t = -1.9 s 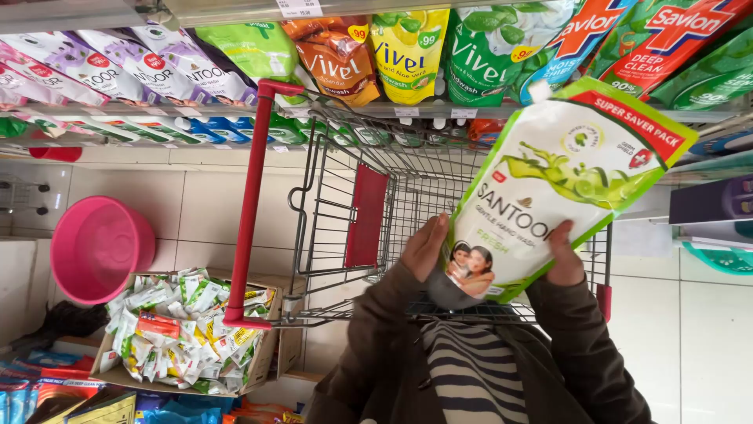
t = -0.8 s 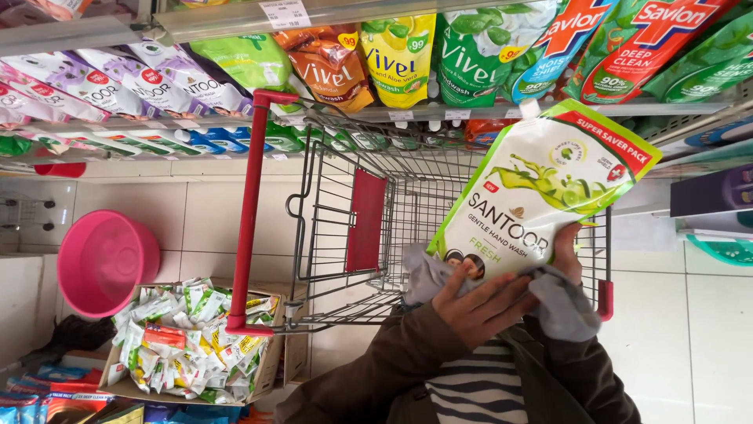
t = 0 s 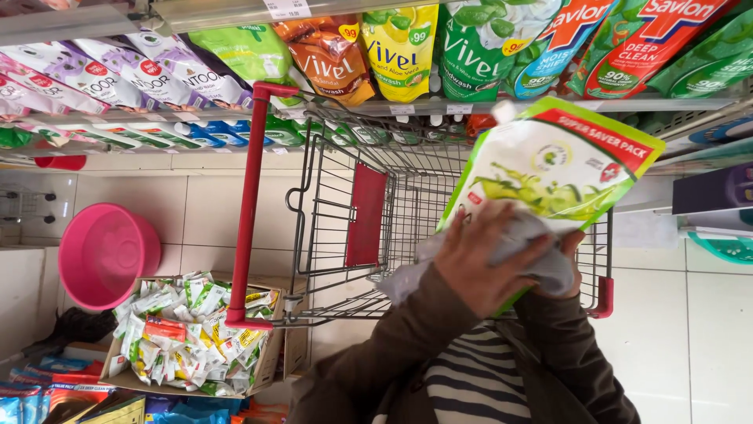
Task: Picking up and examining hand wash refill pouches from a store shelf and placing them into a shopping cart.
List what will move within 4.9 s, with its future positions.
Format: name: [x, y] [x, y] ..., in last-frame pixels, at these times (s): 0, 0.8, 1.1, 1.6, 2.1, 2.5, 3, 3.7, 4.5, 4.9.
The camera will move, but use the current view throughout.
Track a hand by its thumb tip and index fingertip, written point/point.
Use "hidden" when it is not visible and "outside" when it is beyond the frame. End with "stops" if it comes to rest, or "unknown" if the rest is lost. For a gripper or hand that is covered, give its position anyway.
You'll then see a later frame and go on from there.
green Santoor Super Saver pouch: [544, 194] [537, 196] [516, 208] [513, 214] [606, 227] [597, 268] [608, 247] [626, 285] [620, 274] [622, 270]
grey cleaning cloth: [512, 253] [551, 243] [458, 168] [506, 213] [569, 271] [557, 208] [618, 297] [483, 233] [532, 314] [474, 281]
left hand: [532, 285]/[549, 236] [550, 301]/[559, 246] [484, 201]/[440, 165] [449, 227]/[460, 242] [576, 350]/[569, 287] [562, 256]/[555, 186] [584, 372]/[594, 304] [489, 250]/[484, 226] [549, 344]/[583, 342] [463, 297]/[474, 282]
right hand: [585, 232]/[533, 200] [605, 255]/[576, 200] [541, 253]/[511, 208] [542, 231]/[532, 221] [576, 248]/[551, 220] [586, 247]/[557, 212] [556, 225]/[532, 229] [591, 239]/[585, 244] [604, 229]/[593, 228] [610, 221]/[604, 234]

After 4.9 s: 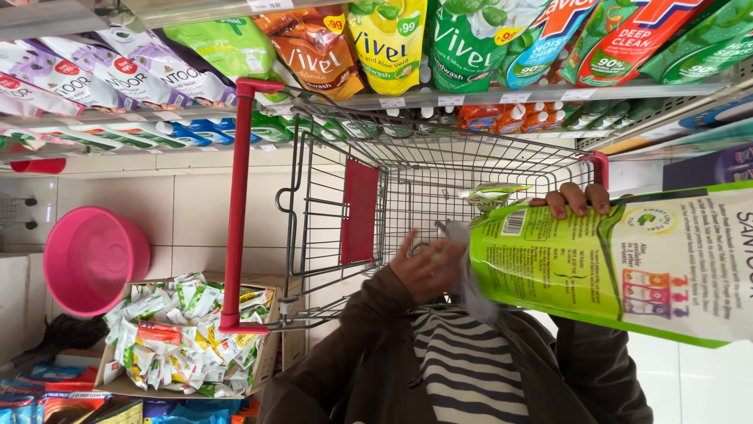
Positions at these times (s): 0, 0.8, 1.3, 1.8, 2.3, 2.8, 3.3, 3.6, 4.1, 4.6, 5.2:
green Santoor Super Saver pouch: [618, 261] [471, 224] [455, 223] [484, 68] outside outside outside outside hidden hidden hidden
green Santoor Germ Shield pouch: hidden hidden hidden hidden hidden hidden hidden hidden [481, 259] [468, 247] [480, 239]
grey cleaning cloth: [468, 273] hidden hidden [458, 228] [458, 228] [458, 228] [458, 228] [458, 228] [460, 215] [454, 202] [434, 216]
left hand: [458, 290]/[468, 276] [469, 259]/[465, 244] [453, 249]/[448, 238] [455, 150]/[448, 94] outside outside outside [457, 123]/[448, 99] [462, 263]/[446, 218] [441, 228]/[443, 207] [452, 240]/[453, 222]
right hand: [603, 211]/[598, 224] [503, 219]/[494, 214] [467, 263]/[485, 216] [475, 168]/[535, 73] outside outside outside [504, 117]/[519, 96] [491, 256]/[495, 233] [482, 235]/[482, 237] [492, 253]/[482, 226]

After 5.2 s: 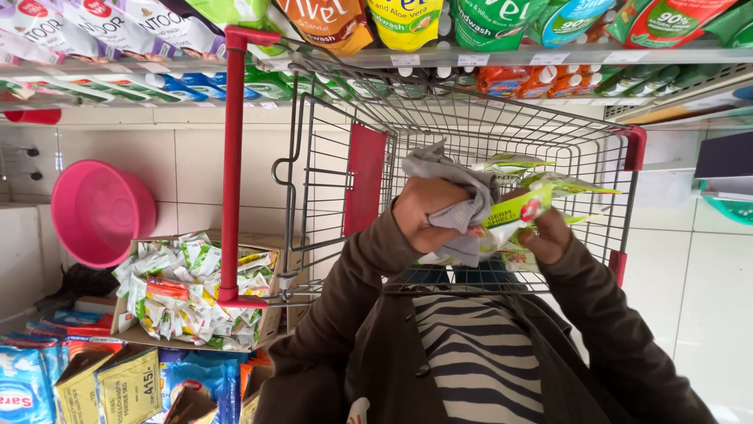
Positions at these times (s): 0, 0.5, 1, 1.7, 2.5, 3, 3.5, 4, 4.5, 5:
green Santoor Germ Shield pouch: [500, 221] [478, 214] [541, 149] [559, 148] [552, 160] [534, 181] [546, 185] [521, 238] [543, 225] [587, 224]
grey cleaning cloth: [453, 200] [433, 117] [497, 194] [486, 234] [437, 216] [442, 128] [432, 213] [535, 163] [506, 230] [483, 283]
left hand: [472, 227]/[475, 207] [405, 109]/[408, 119] [535, 274]/[539, 236] [507, 294]/[526, 268] [496, 267]/[483, 241] [472, 152]/[473, 151] [441, 229]/[450, 210] [457, 204]/[476, 189] [497, 216]/[515, 212] [473, 240]/[485, 234]
right hand: [513, 237]/[504, 206] [526, 227]/[511, 231] [560, 205]/[538, 191] [570, 204]/[559, 186] [587, 200]/[560, 183] [564, 217]/[548, 206] [607, 204]/[583, 186] [586, 230]/[567, 214] [613, 229]/[589, 230] [648, 228]/[623, 205]

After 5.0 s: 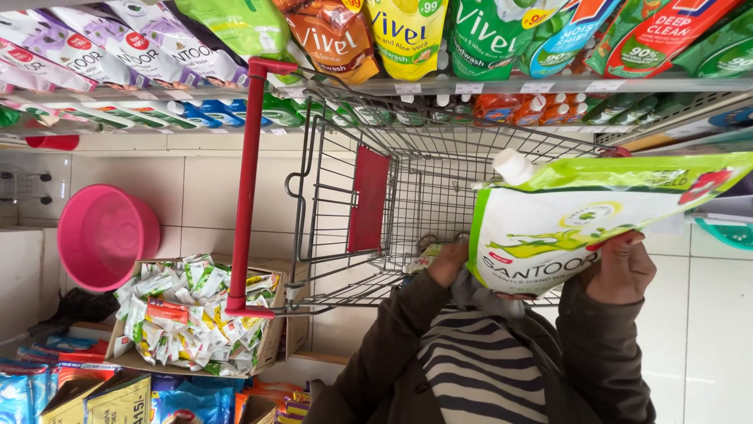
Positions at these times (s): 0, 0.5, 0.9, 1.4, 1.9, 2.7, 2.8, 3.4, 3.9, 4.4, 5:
green Santoor Germ Shield pouch: [576, 230] [586, 213] [620, 216] [618, 199] [613, 201] [593, 217] [587, 217] [613, 203] [559, 200] [504, 213] [551, 162]
grey cleaning cloth: [482, 294] [452, 167] [467, 240] [461, 220] [466, 223] [474, 163] [470, 172] [440, 216] [419, 219] stops
left hand: [472, 252]/[484, 247] [486, 241]/[489, 229] [475, 266]/[473, 250] [510, 262]/[497, 231] [482, 229]/[478, 225] [513, 171]/[500, 150] [501, 182]/[494, 162] [466, 229]/[461, 219] [458, 245]/[481, 217] [486, 257]/[480, 221] [517, 226]/[506, 171]
right hand: [631, 232]/[608, 213] [644, 228]/[614, 202] [658, 217]/[656, 181] [629, 216]/[617, 195] [626, 211]/[614, 196] [598, 231]/[583, 190] [602, 228]/[589, 190] [611, 213]/[592, 196] [576, 204]/[555, 193] [495, 268]/[517, 210] [526, 251]/[576, 164]

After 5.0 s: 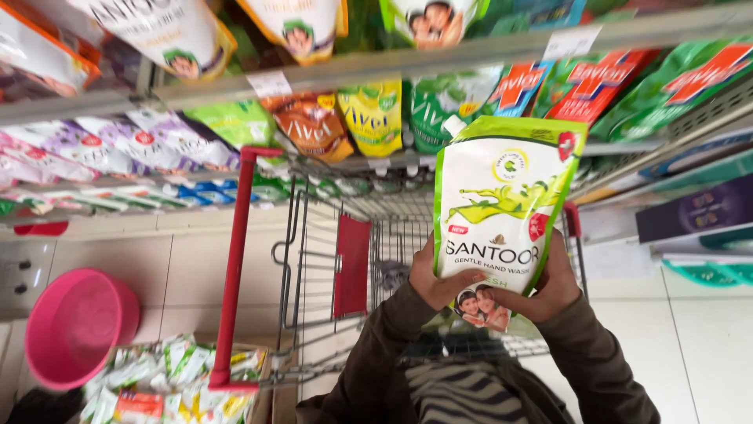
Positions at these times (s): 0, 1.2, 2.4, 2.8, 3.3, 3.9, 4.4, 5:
green Santoor Germ Shield pouch: [500, 218] outside outside outside outside outside outside outside
left hand: [481, 273]/[467, 228] outside outside outside outside outside outside outside
right hand: [491, 295]/[520, 219] outside outside outside outside outside outside outside

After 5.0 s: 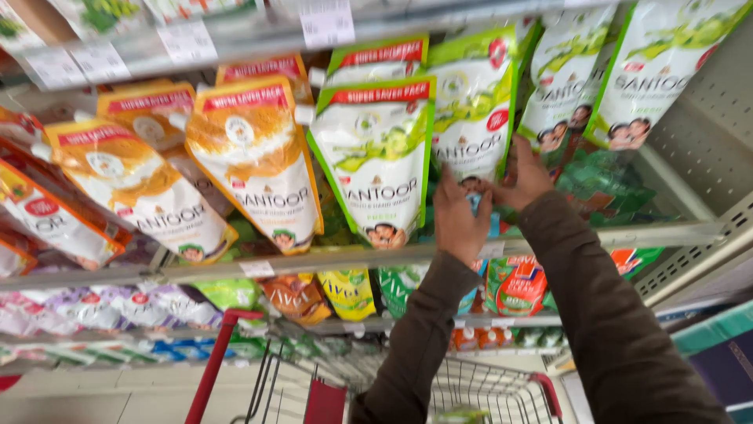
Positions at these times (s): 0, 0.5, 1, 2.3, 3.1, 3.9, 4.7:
green Santoor Germ Shield pouch: [473, 115] [478, 132] [496, 122] [497, 118] [485, 122] [483, 128] hidden
left hand: [487, 197]/[444, 166] [445, 164]/[438, 159] [465, 151]/[463, 157] [497, 183]/[476, 163] [487, 182]/[432, 144] [488, 200]/[453, 179] outside
right hand: [483, 188]/[508, 135] [505, 163]/[509, 169] [532, 154]/[517, 157] [536, 148]/[522, 154] [510, 153]/[514, 149] [512, 165]/[531, 148] outside

